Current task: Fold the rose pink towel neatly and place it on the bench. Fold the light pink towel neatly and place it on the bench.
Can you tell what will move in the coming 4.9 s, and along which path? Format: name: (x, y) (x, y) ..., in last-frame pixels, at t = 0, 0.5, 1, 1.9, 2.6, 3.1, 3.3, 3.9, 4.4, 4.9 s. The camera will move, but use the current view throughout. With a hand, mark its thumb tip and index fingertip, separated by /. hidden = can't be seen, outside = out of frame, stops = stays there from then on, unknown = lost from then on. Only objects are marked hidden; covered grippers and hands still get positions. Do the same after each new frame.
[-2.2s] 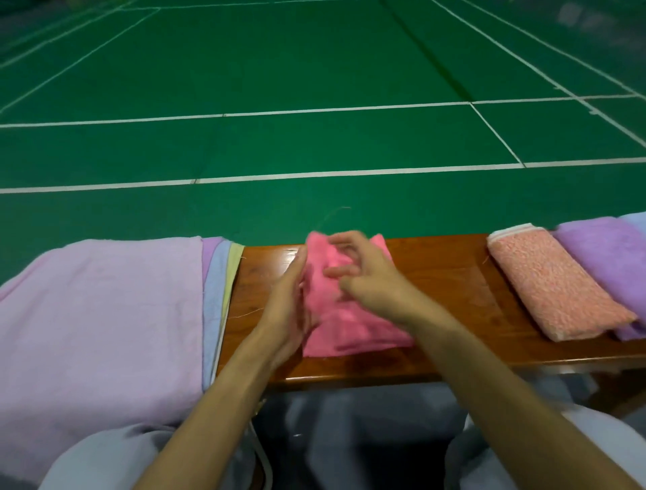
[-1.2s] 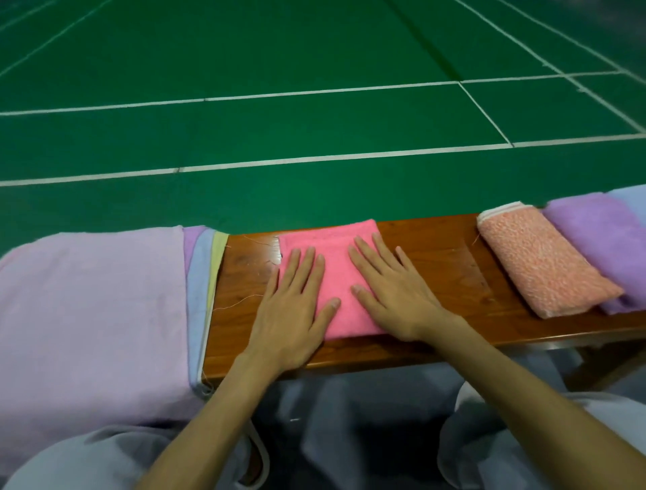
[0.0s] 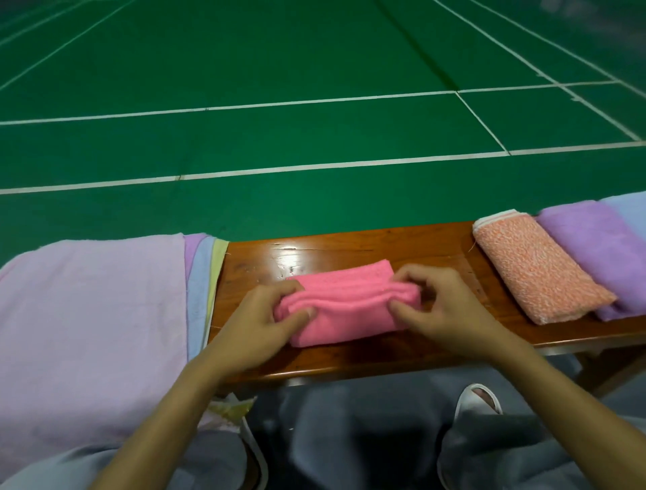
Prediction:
rose pink towel: (345, 305) (343, 287) (334, 280) (338, 282) (378, 289) (540, 249) (545, 256) (539, 258) (523, 245) (523, 245)
left hand: (317, 306)/(318, 308) (295, 259)/(281, 257) (343, 302)/(331, 264) (313, 274)/(274, 299) (360, 278)/(343, 261) (524, 206)/(491, 200) (547, 212)/(506, 208) (571, 265)/(562, 230) (537, 257)/(528, 215) (161, 284)/(157, 258)
right hand: (388, 303)/(386, 298) (382, 238)/(393, 251) (348, 307)/(341, 265) (384, 259)/(398, 250) (415, 296)/(413, 255) (578, 255)/(600, 265) (596, 260)/(596, 264) (590, 269)/(579, 236) (554, 253)/(546, 215) (254, 298)/(260, 276)

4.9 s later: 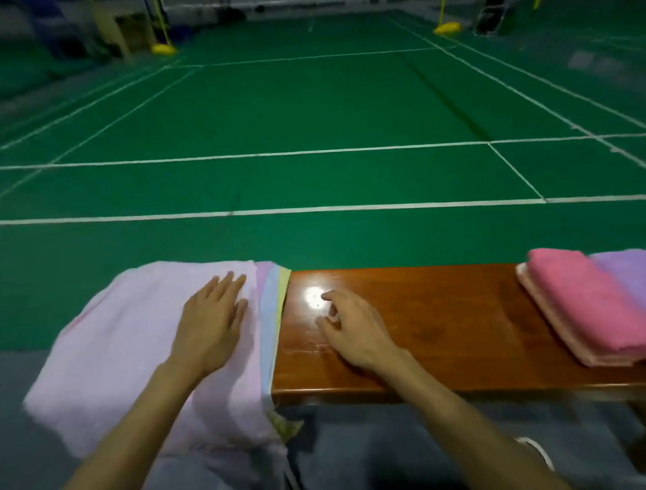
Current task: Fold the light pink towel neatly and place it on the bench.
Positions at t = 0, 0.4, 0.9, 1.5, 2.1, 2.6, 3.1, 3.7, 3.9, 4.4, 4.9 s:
light pink towel: (151, 354) (165, 358) (197, 350) (408, 334) (394, 339) (394, 339) (400, 337) (403, 331) (401, 333) (400, 329) (393, 274)
left hand: (243, 299)/(238, 278) (109, 334)/(96, 341) (147, 296)/(147, 300) (349, 303)/(337, 279) (361, 321)/(346, 285) (345, 317)/(328, 289) (316, 307)/(307, 320) (311, 318)/(310, 297) (314, 311)/(303, 295) (309, 292)/(292, 292) (309, 239)/(292, 238)
right hand: (318, 317)/(322, 298) (241, 314)/(254, 311) (304, 278)/(304, 291) (485, 294)/(489, 301) (409, 328)/(406, 291) (449, 302)/(454, 281) (471, 291)/(480, 305) (498, 304)/(487, 288) (493, 305)/(484, 294) (500, 281)/(492, 277) (498, 221)/(500, 224)

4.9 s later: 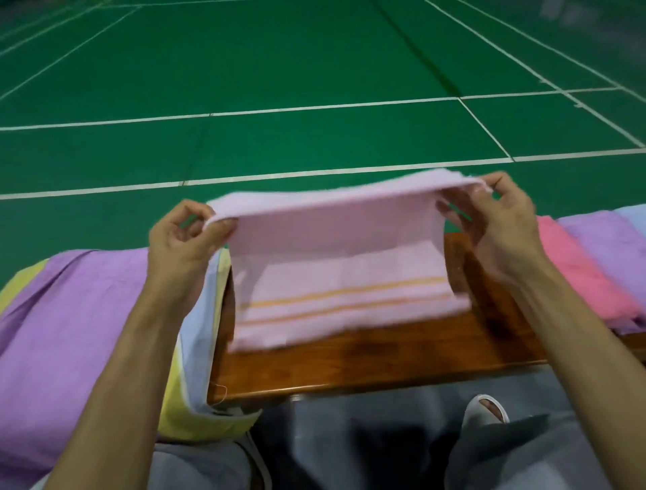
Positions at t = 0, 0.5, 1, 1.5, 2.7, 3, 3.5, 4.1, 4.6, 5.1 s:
light pink towel: (343, 258) (344, 303) (353, 323) (346, 320) (351, 321) (351, 321) (355, 326) (355, 262) (360, 314) (363, 314)
left hand: (237, 219)/(215, 220) (235, 384)/(223, 373) (246, 420)/(227, 414) (335, 308)/(327, 269) (255, 295)/(247, 302) (256, 286)/(245, 289) (238, 295)/(241, 267) (224, 232)/(228, 226) (246, 362)/(259, 334) (354, 304)/(344, 265)
right hand: (465, 188)/(468, 191) (474, 343)/(486, 342) (480, 380)/(478, 378) (343, 313)/(347, 270) (428, 284)/(439, 296) (442, 269)/(448, 272) (474, 279)/(459, 252) (496, 209)/(490, 193) (498, 335)/(470, 315) (362, 300)/(358, 258)

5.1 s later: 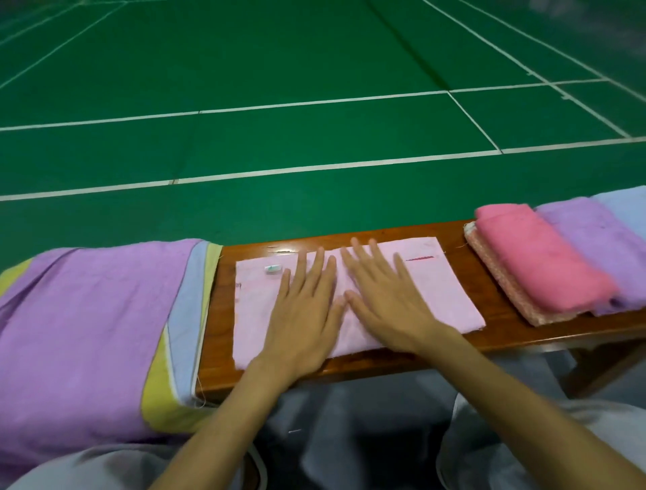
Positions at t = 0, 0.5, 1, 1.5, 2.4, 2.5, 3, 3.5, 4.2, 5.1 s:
light pink towel: (348, 299) (348, 299) (348, 299) (371, 297) (296, 292) (298, 300) (310, 298) (310, 298) (318, 306) (325, 290)
left hand: (340, 293)/(330, 255) (292, 288)/(278, 254) (352, 292)/(343, 255) (401, 307)/(382, 263) (278, 288)/(281, 256) (278, 290)/(278, 267) (293, 271)/(272, 231) (315, 301)/(301, 259) (328, 388)/(323, 302) (298, 280)/(276, 281)
right hand: (348, 288)/(344, 248) (403, 272)/(411, 240) (413, 261)/(446, 263) (442, 253)/(445, 217) (366, 267)/(361, 225) (363, 274)/(359, 231) (312, 300)/(319, 249) (356, 293)/(354, 254) (359, 376)/(345, 298) (349, 256)/(358, 271)

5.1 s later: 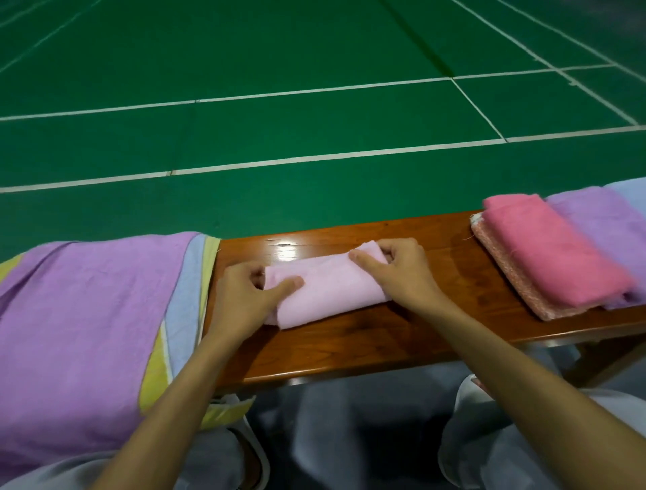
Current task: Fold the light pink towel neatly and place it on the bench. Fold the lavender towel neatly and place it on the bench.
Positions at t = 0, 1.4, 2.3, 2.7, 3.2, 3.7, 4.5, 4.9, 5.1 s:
light pink towel: (328, 286) (316, 285) (417, 241) outside outside outside outside hidden hidden
left hand: (299, 275)/(276, 275) (250, 261)/(249, 278) (350, 235)/(328, 196) (586, 161)/(613, 154) outside outside (566, 185)/(536, 142) (138, 271)/(142, 236) (49, 307)/(61, 283)
right hand: (352, 249)/(361, 265) (370, 246)/(368, 228) (431, 244)/(448, 177) outside outside outside (598, 201)/(579, 181) (241, 276)/(254, 243) (150, 302)/(173, 282)

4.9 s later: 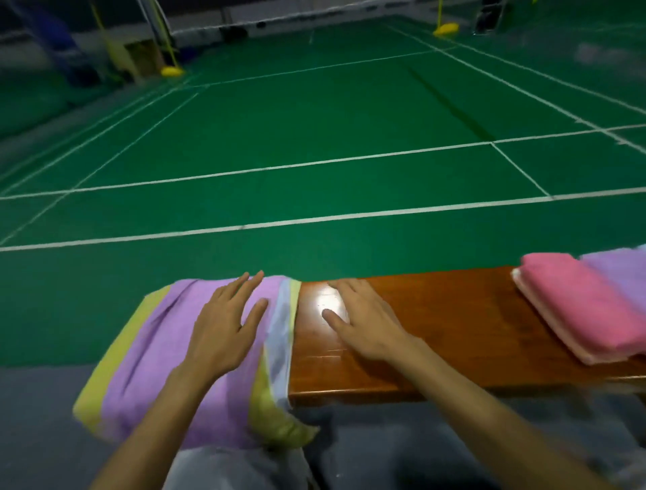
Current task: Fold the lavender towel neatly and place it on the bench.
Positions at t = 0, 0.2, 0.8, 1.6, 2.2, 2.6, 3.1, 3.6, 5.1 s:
lavender towel: (187, 359) (187, 359) (214, 362) (397, 347) (417, 347) (408, 342) (408, 342) (411, 348) (409, 340)
left hand: (265, 300)/(261, 278) (200, 323)/(199, 308) (145, 332)/(144, 336) (327, 304)/(322, 305) (382, 310)/(375, 287) (356, 302)/(340, 277) (370, 316)/(349, 284) (351, 325)/(318, 320) (315, 300)/(315, 304)
right hand: (327, 309)/(333, 286) (260, 325)/(271, 312) (266, 308)/(271, 317) (463, 279)/(463, 284) (442, 298)/(454, 280) (420, 318)/(424, 284) (449, 310)/(454, 280) (477, 307)/(497, 306) (505, 282)/(494, 281)

